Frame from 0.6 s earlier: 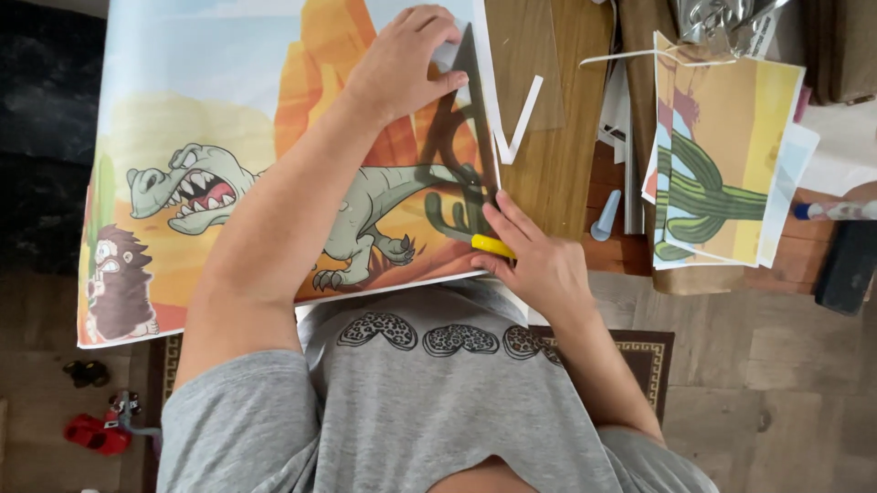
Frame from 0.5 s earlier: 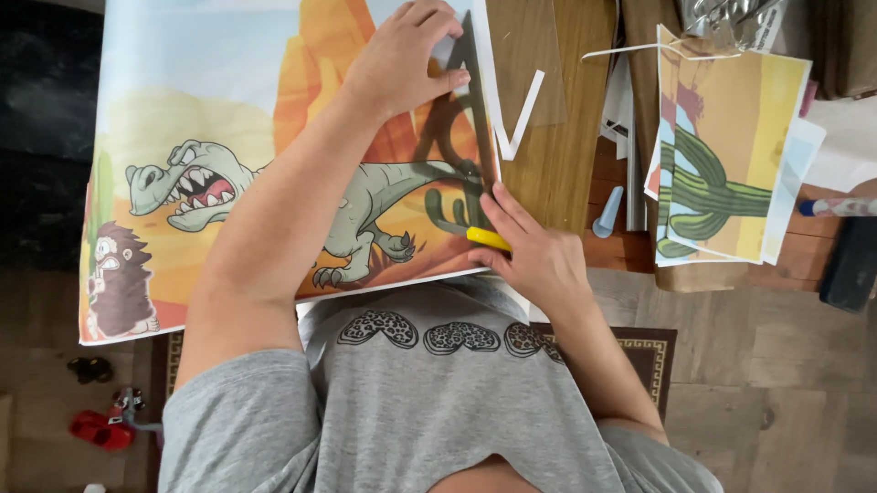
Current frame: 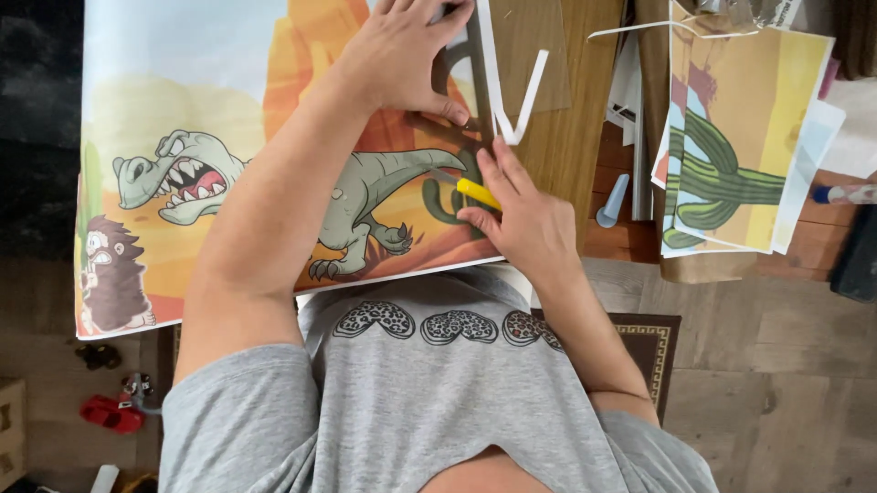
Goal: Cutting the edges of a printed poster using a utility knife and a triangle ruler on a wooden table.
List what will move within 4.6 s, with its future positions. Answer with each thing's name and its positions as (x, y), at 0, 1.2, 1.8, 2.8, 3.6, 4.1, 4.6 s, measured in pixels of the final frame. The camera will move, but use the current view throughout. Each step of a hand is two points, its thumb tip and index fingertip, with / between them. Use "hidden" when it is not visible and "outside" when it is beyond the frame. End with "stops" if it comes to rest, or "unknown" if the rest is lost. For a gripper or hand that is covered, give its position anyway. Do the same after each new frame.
yellow utility knife: (478, 193) (479, 188) (484, 191) (493, 190) outside outside outside
left hand: (465, 127)/outside (459, 131)/(467, 18) (465, 135)/(474, 15) (469, 137)/(474, 19) (474, 135)/(481, 13) stops
right hand: (457, 213)/(482, 152) (457, 204)/(487, 146) (465, 206)/(487, 148) (471, 201)/(489, 151) (547, 23)/(541, 9) (510, 8)/outside (511, 10)/outside

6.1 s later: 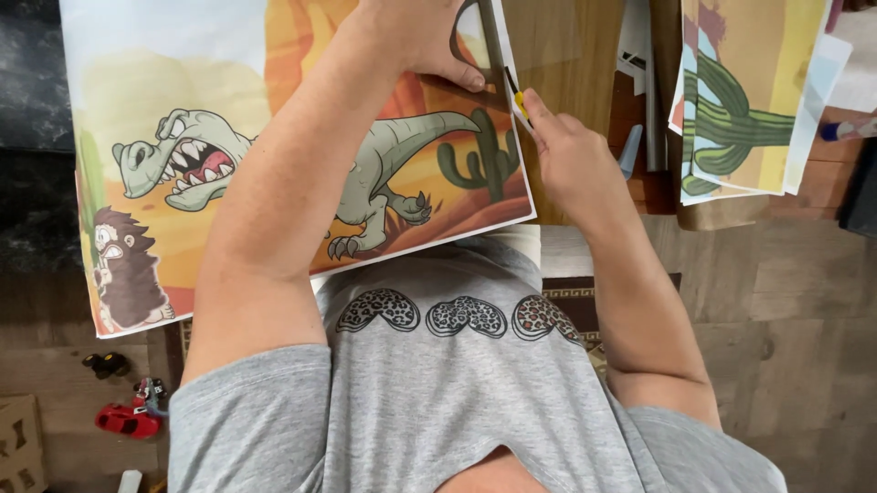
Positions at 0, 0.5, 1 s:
yellow utility knife: (521, 101) (540, 79) outside
bent white paper strip: (526, 127) (543, 94) (602, 36)
right hand: (544, 134)/(528, 91) (504, 118)/(537, 108) outside

